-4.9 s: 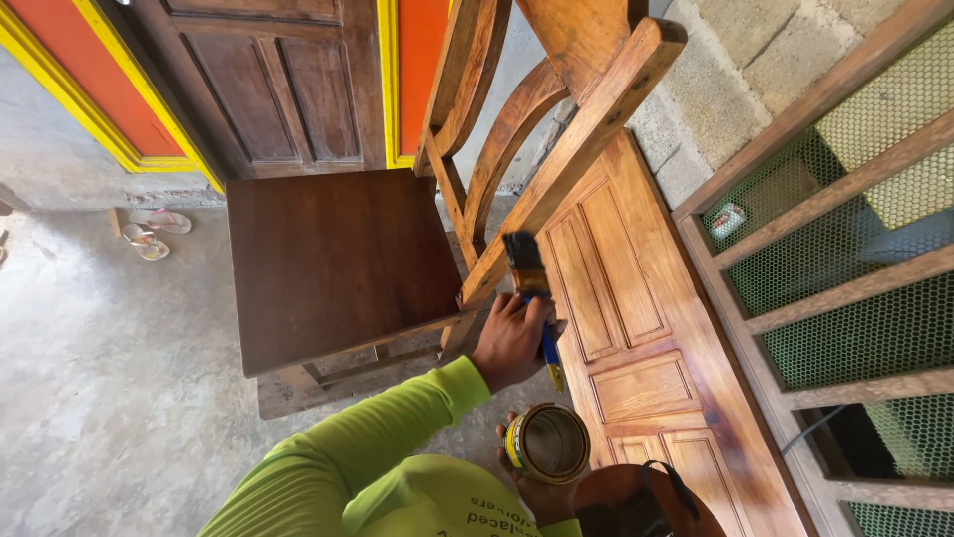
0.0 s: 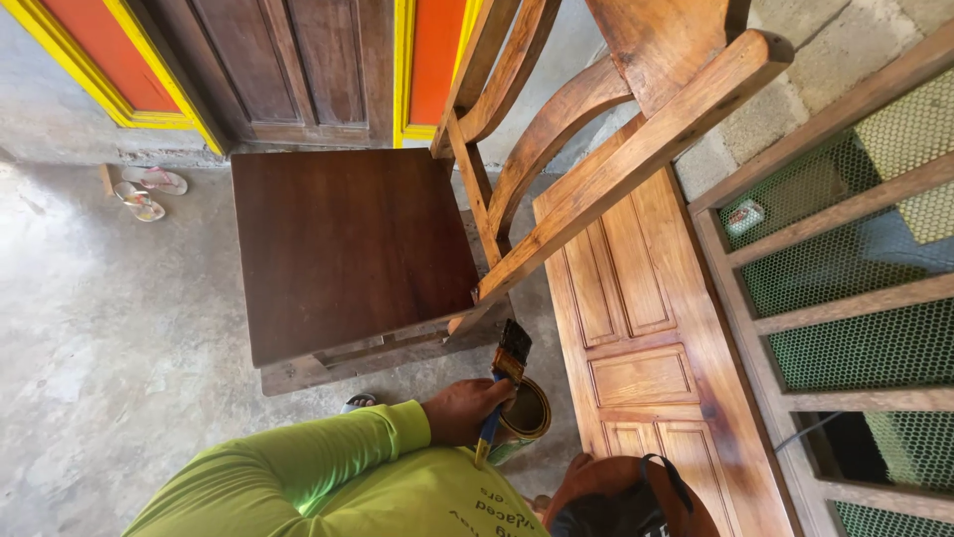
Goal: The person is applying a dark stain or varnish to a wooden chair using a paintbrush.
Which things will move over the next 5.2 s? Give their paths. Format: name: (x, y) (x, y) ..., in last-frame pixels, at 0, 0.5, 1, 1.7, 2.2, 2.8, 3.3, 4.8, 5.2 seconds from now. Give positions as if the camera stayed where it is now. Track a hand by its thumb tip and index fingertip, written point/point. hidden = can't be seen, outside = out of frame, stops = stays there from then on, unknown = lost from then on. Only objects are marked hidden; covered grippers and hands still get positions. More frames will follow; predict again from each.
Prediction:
blue-handled paintbrush: (504, 380) (526, 382) (524, 386) (464, 382) (408, 381) (376, 382) (377, 381) (358, 386) (374, 386)
open yellow varnish can: hidden hidden (541, 401) (501, 386) (454, 388) (408, 393) (406, 393) (376, 388) (393, 391)
left hand: (509, 442)/(504, 406) (531, 436)/(530, 402) (538, 444)/(529, 411) (465, 395)/(468, 377) (408, 393)/(408, 379) (380, 393)/(382, 381) (382, 394)/(384, 380) (354, 399)/(361, 385) (371, 403)/(377, 384)

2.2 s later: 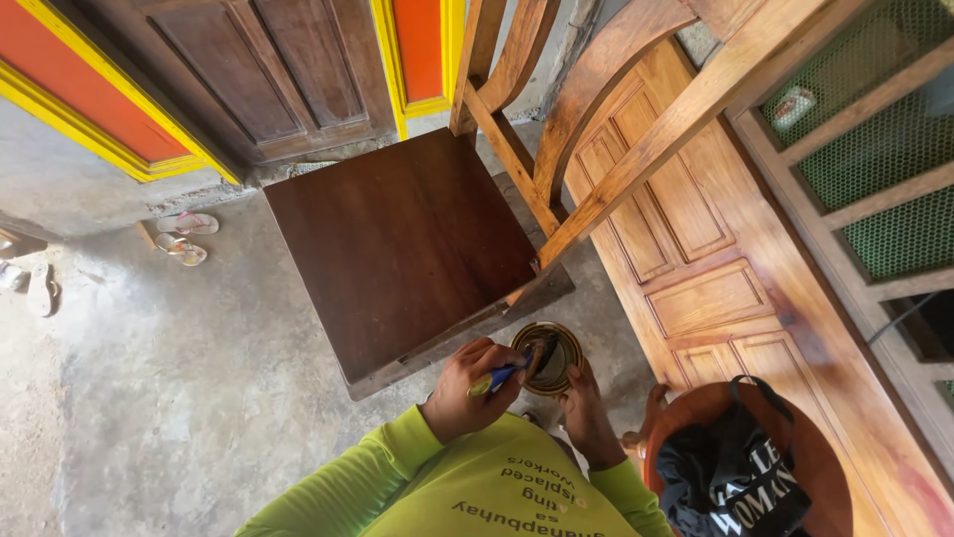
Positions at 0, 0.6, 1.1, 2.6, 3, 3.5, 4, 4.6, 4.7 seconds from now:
blue-handled paintbrush: (516, 367) (483, 374) (484, 373) (461, 379) (477, 376) (546, 380) (548, 388) (506, 382) (509, 372)
open yellow varnish can: (546, 359) (505, 374) (504, 375) (474, 376) (488, 375) (547, 379) (543, 375) (579, 367) (586, 370)
left hand: (518, 378)/(515, 365) (490, 384)/(489, 372) (493, 384)/(491, 371) (462, 393)/(463, 378) (479, 392)/(479, 374) (550, 393)/(548, 375) (551, 397)/(546, 381) (493, 386)/(495, 381) (503, 377)/(507, 376)
right hand: (575, 367)/(559, 346) (527, 384)/(532, 351) (522, 386)/(530, 349) (497, 379)/(486, 355) (512, 376)/(500, 354) (573, 370)/(551, 352) (565, 360)/(549, 344) (606, 361)/(593, 352) (612, 364)/(598, 355)

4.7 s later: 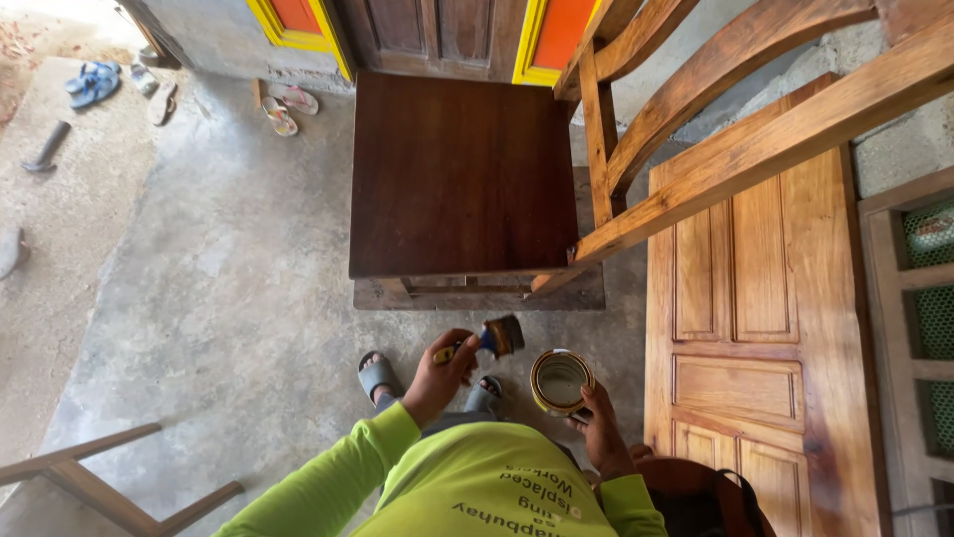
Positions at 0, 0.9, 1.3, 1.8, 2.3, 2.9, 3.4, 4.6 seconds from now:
blue-handled paintbrush: (483, 340) (515, 337) (537, 313) (541, 313) (543, 305) (549, 303) (537, 310) (554, 317)
open yellow varnish can: (562, 382) (569, 396) (569, 399) (567, 402) (565, 401) (561, 399) (562, 399) (603, 424)
left hand: (475, 342)/(480, 344) (503, 363)/(507, 366) (531, 335)/(531, 344) (542, 325)/(546, 326) (544, 320)/(546, 327) (546, 323)/(547, 330) (538, 326)/(538, 334) (561, 329)/(564, 335)
right hand: (588, 387)/(581, 375) (596, 404)/(595, 391) (594, 406)/(594, 393) (595, 410)/(592, 393) (594, 409)/(591, 392) (589, 406)/(587, 389) (591, 406)/(589, 388) (636, 442)/(622, 432)

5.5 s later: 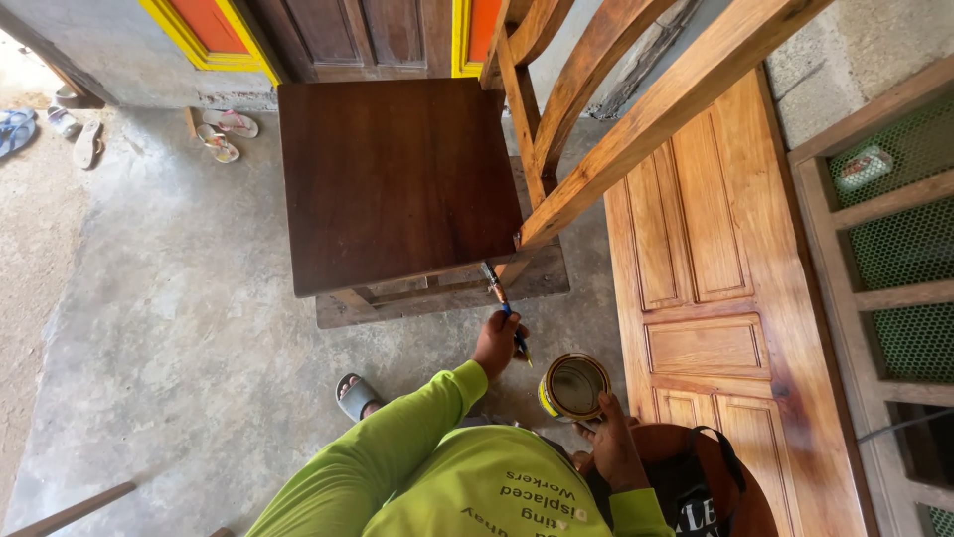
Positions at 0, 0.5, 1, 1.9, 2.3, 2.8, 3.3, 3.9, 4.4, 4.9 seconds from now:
blue-handled paintbrush: (504, 304) (507, 301) (456, 306) (416, 294) (457, 298) (385, 320) (385, 318) (365, 323) (337, 337) (378, 326)
open yellow varnish can: (574, 386) (578, 390) (558, 375) (537, 398) (534, 388) (528, 377) (522, 388) (521, 394) (512, 391) (514, 390)
left hand: (517, 313)/(521, 321) (512, 313)/(518, 321) (460, 317)/(468, 325) (427, 306)/(435, 311) (463, 312)/(470, 316) (390, 332)/(401, 333) (393, 324)/(405, 326) (368, 337)/(378, 341) (343, 347)/(354, 349) (383, 343)/(393, 345)
right hand: (606, 395)/(591, 386) (611, 400)/(592, 393) (588, 381)/(575, 372) (566, 408)/(552, 404) (565, 392)/(554, 383) (558, 377)/(547, 367) (551, 387)/(541, 377) (548, 394)/(542, 382) (539, 390)/(531, 378) (541, 389)/(533, 377)

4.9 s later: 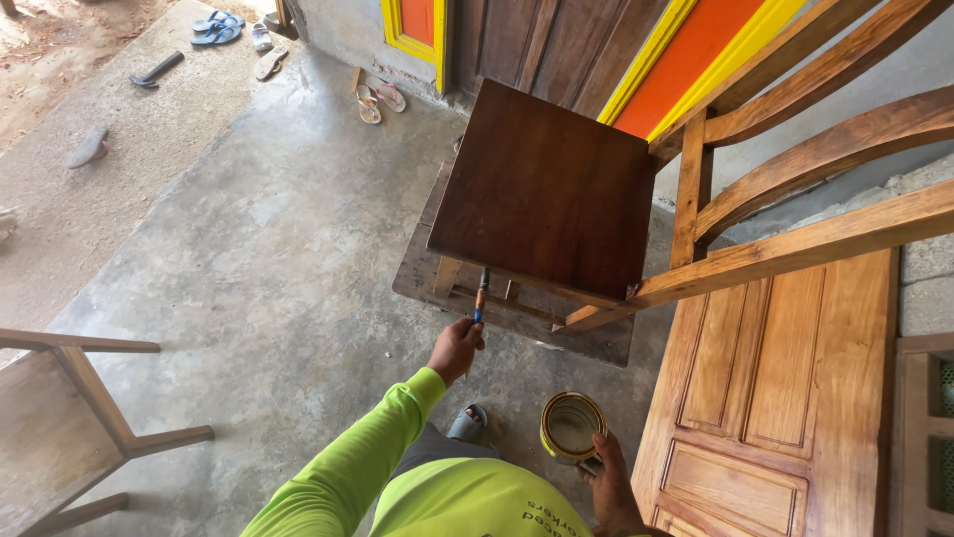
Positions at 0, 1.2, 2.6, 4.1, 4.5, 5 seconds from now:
blue-handled paintbrush: (480, 309) (441, 296) (439, 296) (435, 310) stops
left hand: (478, 325)/(482, 332) (434, 310)/(444, 314) (436, 305)/(438, 311) (432, 317)/(433, 325) stops

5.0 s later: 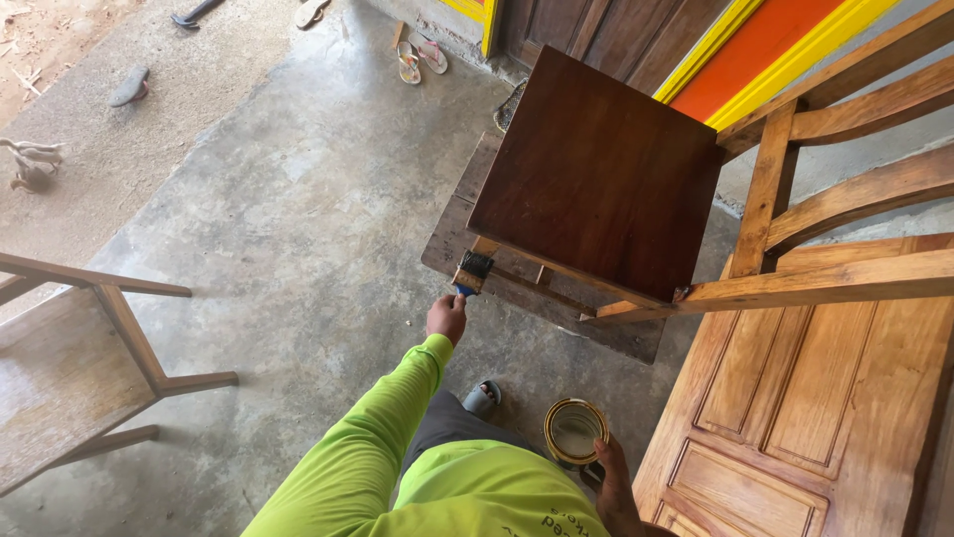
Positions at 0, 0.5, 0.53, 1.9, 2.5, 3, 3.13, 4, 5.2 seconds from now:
blue-handled paintbrush: (467, 283) (469, 284) (470, 282) (497, 290) (498, 282) (492, 280) (501, 281) (532, 298) (479, 288)
open yellow varnish can: (575, 431) (584, 440) (584, 442) (582, 441) (582, 443) (584, 446) stops
left hand: (462, 294)/(460, 300) (468, 297)/(472, 302) (468, 296)/(472, 301) (493, 305)/(491, 307) (502, 295)/(499, 300) (504, 284)/(506, 288) (516, 282)/(517, 286) (534, 313)/(532, 316) (482, 298)/(483, 304)
right hand: (604, 441)/(597, 427) (607, 454)/(604, 438) (609, 453)/(605, 439) (608, 452)/(603, 438) (608, 455)/(603, 443) (608, 456)/(603, 445) (608, 457)/(601, 446) (614, 462)/(608, 452) (614, 459)/(611, 444)

